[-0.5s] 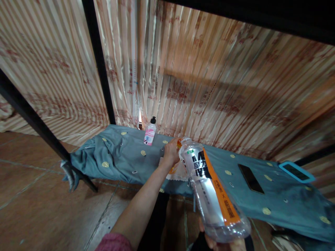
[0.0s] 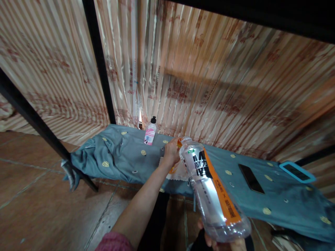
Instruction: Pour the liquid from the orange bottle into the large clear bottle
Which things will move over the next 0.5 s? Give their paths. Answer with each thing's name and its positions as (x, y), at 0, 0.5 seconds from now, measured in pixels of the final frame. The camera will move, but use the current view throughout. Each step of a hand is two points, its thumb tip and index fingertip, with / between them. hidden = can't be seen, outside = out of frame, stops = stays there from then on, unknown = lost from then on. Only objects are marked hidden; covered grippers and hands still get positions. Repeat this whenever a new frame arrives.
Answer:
right hand: (222, 218)/(217, 205) (229, 223)/(217, 209)

